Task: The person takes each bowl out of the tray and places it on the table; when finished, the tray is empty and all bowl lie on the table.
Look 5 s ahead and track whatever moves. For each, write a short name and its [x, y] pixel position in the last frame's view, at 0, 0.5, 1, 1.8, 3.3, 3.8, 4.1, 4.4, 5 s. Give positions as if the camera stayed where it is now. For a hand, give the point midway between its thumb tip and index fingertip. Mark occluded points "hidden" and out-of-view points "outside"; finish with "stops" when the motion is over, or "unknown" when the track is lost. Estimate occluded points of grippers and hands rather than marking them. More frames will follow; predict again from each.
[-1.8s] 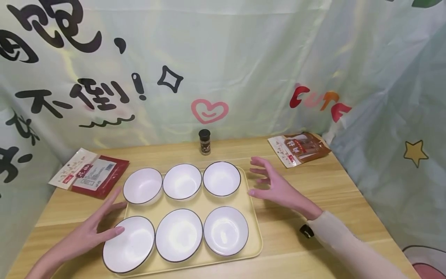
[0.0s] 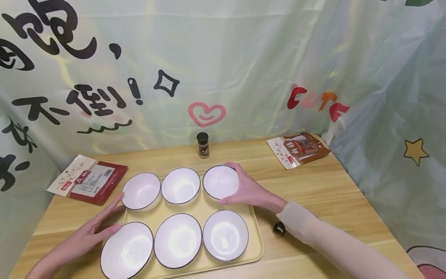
white bowl with black rim: [221, 183] [234, 176] [255, 173] [262, 174] stops
right hand: [226, 182] [239, 175] [260, 173] [268, 173] [273, 170] [260, 185] [244, 207] [232, 230] [229, 237]

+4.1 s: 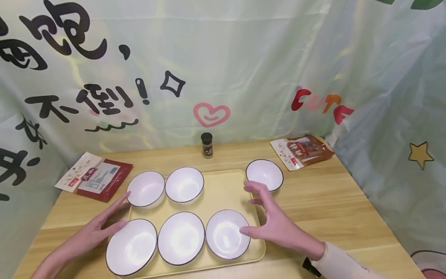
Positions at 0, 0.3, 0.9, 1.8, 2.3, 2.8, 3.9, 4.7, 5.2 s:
white bowl with black rim: [228, 235] [228, 235] [228, 234] [234, 228] [244, 203] [268, 179] [308, 167] [303, 175] [300, 174]
right hand: [246, 206] [235, 229] [232, 236] [238, 229] [248, 204] [273, 179] [314, 166] [308, 173] [307, 174]

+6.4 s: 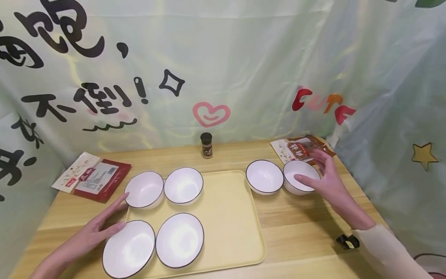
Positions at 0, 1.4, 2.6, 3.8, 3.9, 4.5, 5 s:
white bowl with black rim: [183, 186] [183, 186] [183, 187] [200, 175] [202, 173] [233, 158] [272, 148]
right hand: [312, 162] [211, 171] [188, 186] [206, 174] [208, 172] [240, 157] [280, 147]

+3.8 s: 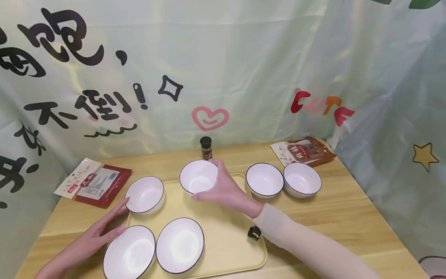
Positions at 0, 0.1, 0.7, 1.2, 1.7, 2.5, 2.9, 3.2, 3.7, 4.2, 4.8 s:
white bowl with black rim: [199, 178] [202, 176] [233, 161] [271, 150] [314, 145] [346, 161] [344, 175] [342, 179] stops
right hand: [205, 177] [208, 175] [239, 160] [278, 150] [320, 144] [355, 160] [354, 175] [350, 178] [349, 178] [358, 166] [327, 157]

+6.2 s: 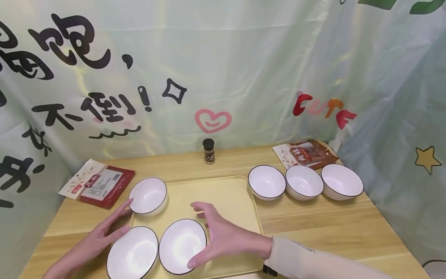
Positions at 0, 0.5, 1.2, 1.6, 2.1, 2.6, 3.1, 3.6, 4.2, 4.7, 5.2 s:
white bowl with black rim: [183, 246] [182, 247] [182, 246] [186, 236] [196, 224] [220, 215] [246, 212] [273, 214] [286, 221] [281, 221] [281, 221]
right hand: [193, 233] [184, 248] [185, 247] [189, 236] [200, 224] [223, 215] [251, 212] [277, 214] [291, 221] [288, 222] [286, 221]

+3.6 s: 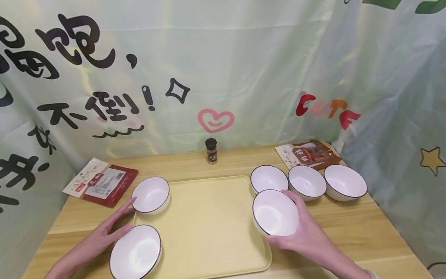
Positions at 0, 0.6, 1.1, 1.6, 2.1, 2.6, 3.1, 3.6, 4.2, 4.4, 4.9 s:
white bowl with black rim: [275, 214] [288, 221] [284, 221] stops
left hand: [136, 210] [136, 211] [136, 211] [136, 211] [136, 211] [136, 211] [132, 213] [130, 223] [128, 240] [129, 243] [131, 247]
right hand: [280, 214] [294, 221] [290, 222] [289, 221] [289, 217] [286, 198] [246, 190] [199, 190] [169, 183] [166, 185] [157, 192]

